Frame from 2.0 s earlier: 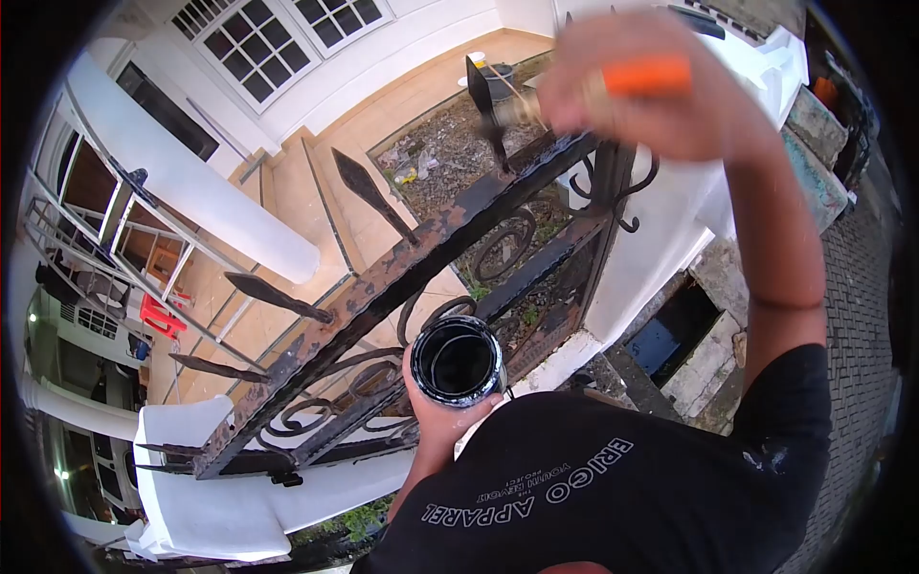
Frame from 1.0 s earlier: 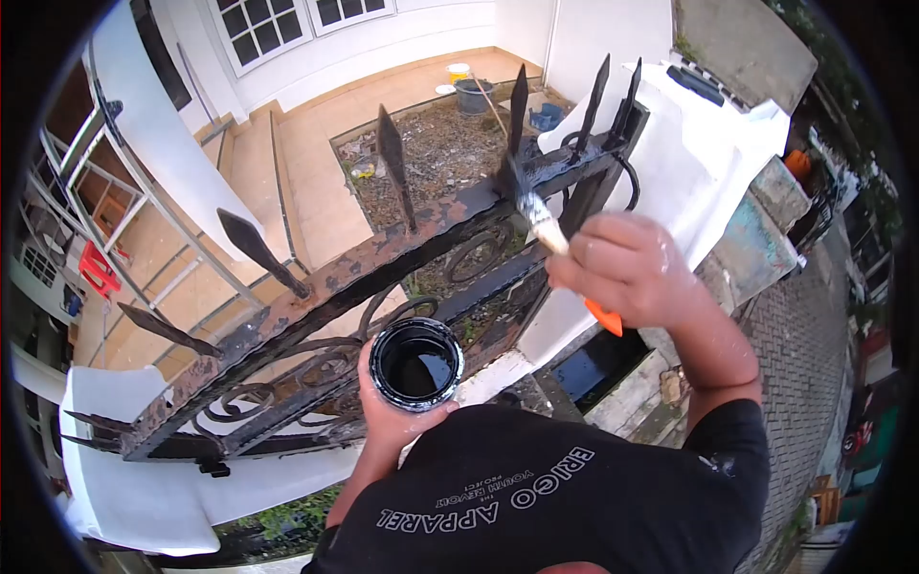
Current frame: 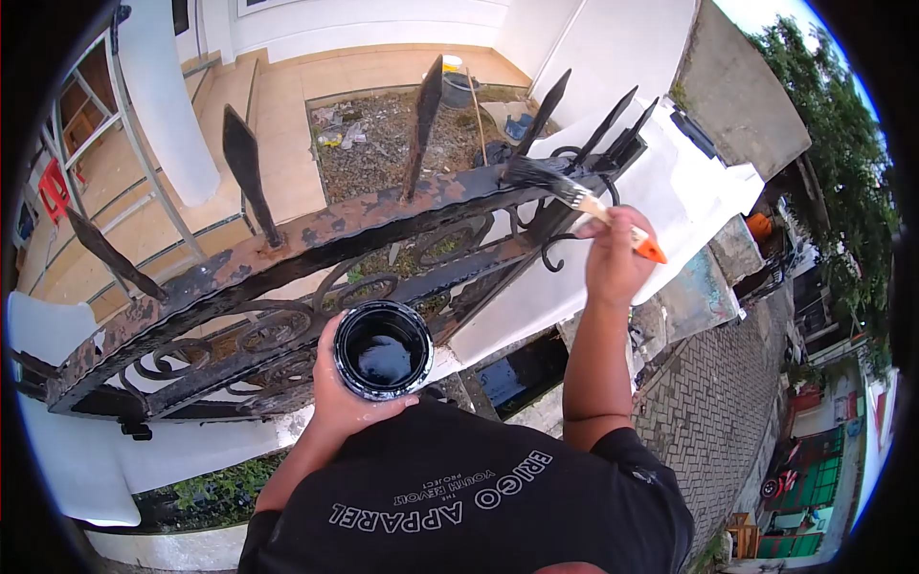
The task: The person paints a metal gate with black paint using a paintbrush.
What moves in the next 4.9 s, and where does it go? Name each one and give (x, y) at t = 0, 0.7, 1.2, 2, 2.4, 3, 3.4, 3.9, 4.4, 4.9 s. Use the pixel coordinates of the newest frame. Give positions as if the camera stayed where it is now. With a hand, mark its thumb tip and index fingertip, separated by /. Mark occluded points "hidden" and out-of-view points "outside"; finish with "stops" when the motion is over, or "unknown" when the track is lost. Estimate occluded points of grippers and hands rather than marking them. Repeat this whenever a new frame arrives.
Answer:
open can of black paint: (382, 350) (393, 346) (430, 327) (402, 333) (376, 343) (355, 360) (342, 371) (340, 372) (345, 372) (337, 369)
paintbrush with orange-tipped handle: (587, 204) (598, 206) (621, 191) (619, 197) (604, 233) (544, 201) (549, 184) (491, 158) (464, 199) (527, 227)
left hand: (411, 403)/(345, 314) (421, 393)/(352, 308) (464, 374)/(388, 293) (441, 382)/(358, 298) (403, 399)/(340, 298) unknown
right hand: (619, 222)/(611, 213) (617, 213)/(609, 211) (650, 192)/(645, 191) (626, 187)/(631, 194) (620, 234)/(618, 244) (553, 196)/(561, 213) (542, 183)/(565, 201) (469, 165)/(507, 173) (453, 235)/(480, 224) (517, 225)/(535, 232)

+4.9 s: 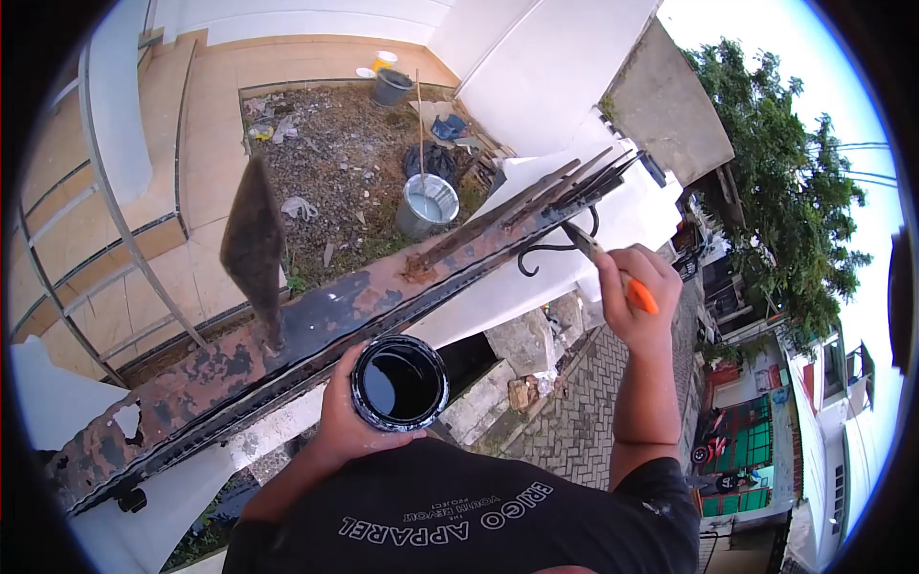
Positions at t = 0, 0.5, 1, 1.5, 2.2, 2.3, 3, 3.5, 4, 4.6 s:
open can of black paint: (399, 383) (397, 383) (419, 369) (451, 353) (402, 376) (404, 376) (419, 372) (471, 341) (476, 350) (469, 349)
paintbrush with orange-tipped handle: (603, 261) (609, 252) (583, 249) (607, 276) (618, 257) (607, 247) (643, 280) (543, 318) (552, 331) (546, 316)
left hand: (419, 435)/(367, 341) (417, 434)/(364, 344) (451, 414)/(375, 338) (487, 384)/(412, 329) (443, 418)/(357, 345) unknown
right hand: (595, 258)/(608, 265) (601, 273)/(613, 251) (585, 276)/(595, 263) (608, 290)/(612, 284) (618, 269)/(625, 255) (610, 255)/(614, 245) (655, 288)/(653, 279) (562, 304)/(557, 305) (556, 326)/(559, 323) (558, 302)/(556, 303)

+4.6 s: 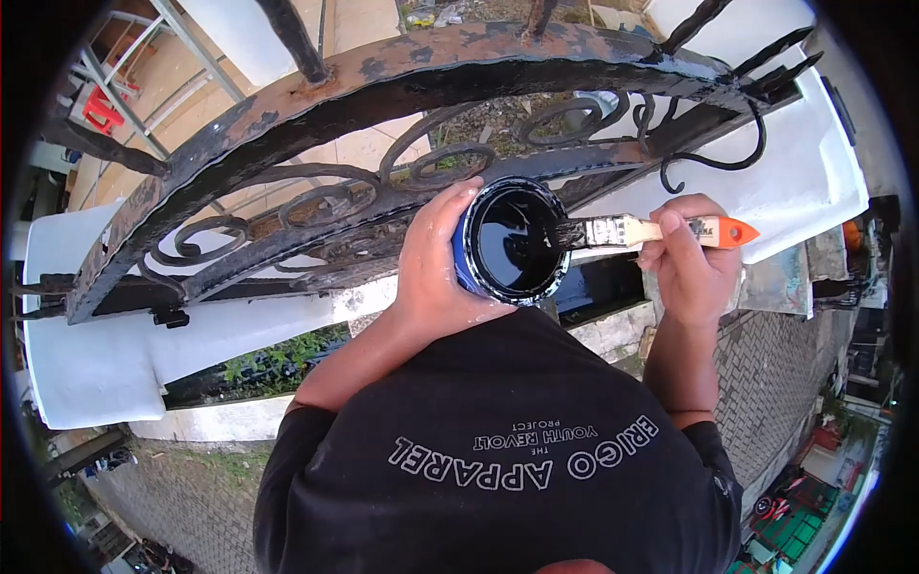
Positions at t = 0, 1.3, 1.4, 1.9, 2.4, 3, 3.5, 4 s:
open can of black paint: (513, 241) (480, 209) (474, 211) (423, 247) (404, 250) (405, 254) (402, 253) (396, 255)
paintbrush with orange-tipped handle: (642, 231) (663, 183) (716, 144) (689, 49) (697, 122) (712, 130) (789, 43) (741, 43)
left hand: (520, 290)/(473, 186) (513, 282)/(427, 158) (502, 287)/(418, 157) (438, 321)/(392, 188) (426, 321)/(372, 197) (434, 321)/(370, 202) (435, 322)/(363, 202) (428, 326)/(354, 205)
right hand: (667, 215)/(664, 216) (706, 189)/(687, 179) (758, 163)/(740, 147) (697, 82)/(691, 61) (703, 180)/(714, 158) (703, 204)/(722, 177) unknown

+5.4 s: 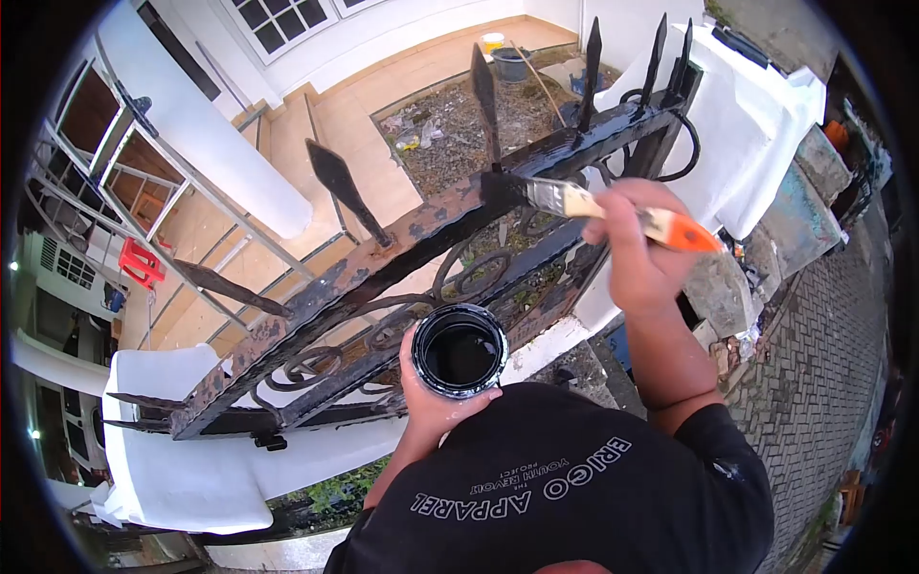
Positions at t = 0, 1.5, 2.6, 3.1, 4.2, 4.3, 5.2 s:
open can of black paint: (459, 352) hidden (444, 361) (447, 362) (448, 356) (442, 358) (422, 392)
paintbrush with orange-tipped handle: (586, 205) (560, 176) (626, 115) (652, 87) (552, 176) (519, 204) (405, 65)
right hand: (609, 202)/(605, 197) (601, 227)/(587, 218) (675, 121)/(665, 111) (676, 105)/(673, 88) (570, 247)/(567, 215) (555, 247)/(533, 242) (375, 57)/(404, 40)

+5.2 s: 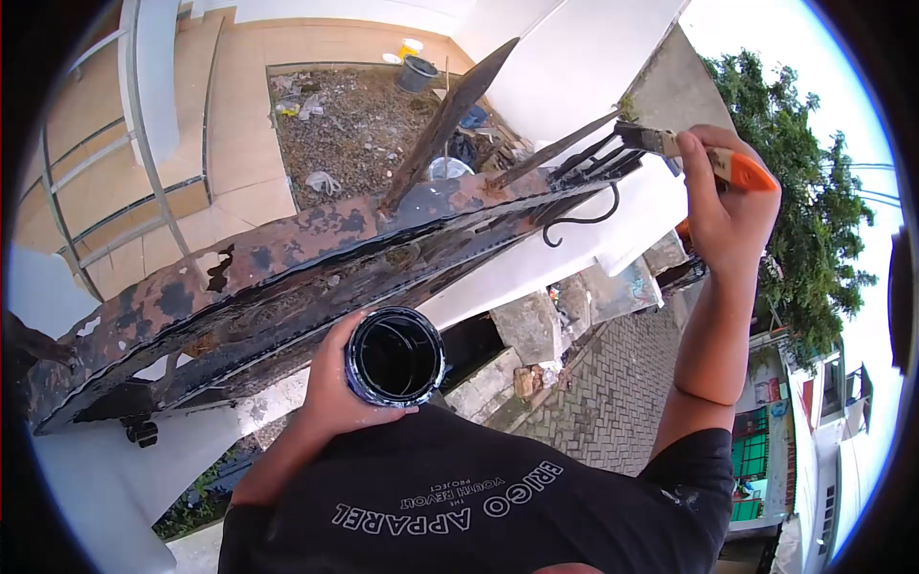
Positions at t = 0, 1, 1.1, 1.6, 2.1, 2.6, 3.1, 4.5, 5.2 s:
open can of black paint: (395, 357) (398, 345) (402, 344) (406, 336) (412, 340) (418, 337) (415, 334) (464, 318) (482, 303)
paintbrush with orange-tipped handle: (682, 146) (613, 193) (640, 176) (668, 167) (673, 177) (683, 163) (655, 192) (624, 196) (649, 188)
left hand: (408, 410)/(364, 313) (416, 396)/(364, 306) (420, 394)/(369, 302) (423, 384)/(375, 296) (424, 388)/(379, 301) (431, 383)/(389, 297) (431, 382)/(386, 298) (472, 362)/(441, 277) (495, 344)/(460, 267)
right hand: (684, 136)/(681, 132) (611, 197)/(616, 195) (635, 176)/(640, 176) (663, 168)/(667, 166) (662, 171)/(666, 172) (678, 156)/(683, 157) (646, 185)/(645, 180) (621, 208)/(626, 202) (648, 192)/(654, 190)

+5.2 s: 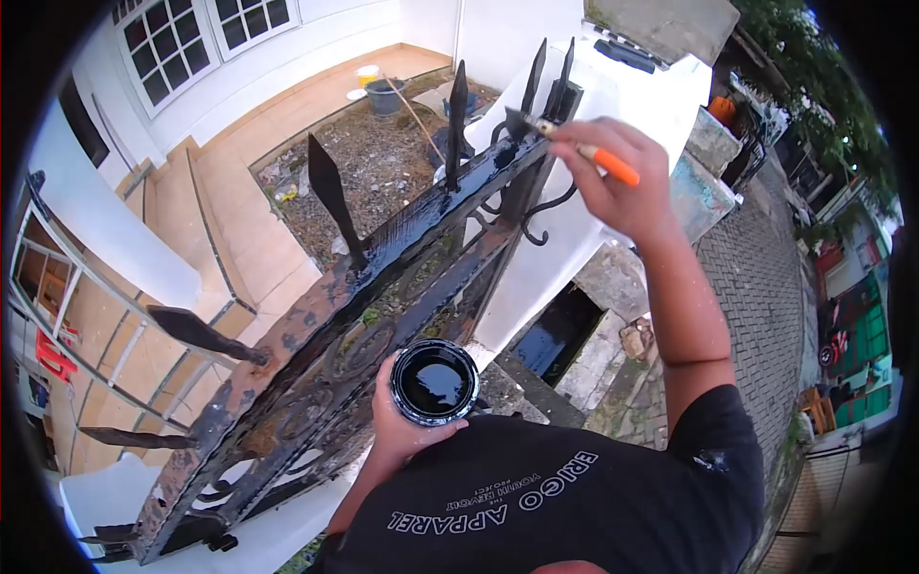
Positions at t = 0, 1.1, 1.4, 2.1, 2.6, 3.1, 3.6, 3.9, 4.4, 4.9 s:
open can of black paint: (434, 383) (449, 373) (439, 380) (438, 368) (461, 349) (411, 378) (369, 420) (374, 437) (366, 450) (378, 431)
paintbrush with orange-tipped handle: (563, 139) (515, 98) (515, 94) (569, 168) (606, 171) (611, 231) (537, 333) (408, 438) (399, 433) (454, 361)
left hand: (461, 425)/(399, 352) (469, 417)/(419, 341) (459, 427)/(413, 348) (466, 409)/(404, 338) (498, 389)/(419, 321) (465, 399)/(362, 362) (416, 443)/(323, 406) (406, 466)/(322, 420) (398, 470)/(320, 435) (413, 454)/(327, 420)
right hand: (566, 146)/(572, 136) (495, 88)/(516, 85) (495, 86)/(520, 87) (572, 180)/(579, 171) (600, 187)/(610, 175) (635, 235)/(625, 224) (576, 323)/(566, 310) (409, 421)/(414, 424) (399, 418)/(404, 416) (469, 329)/(463, 337)

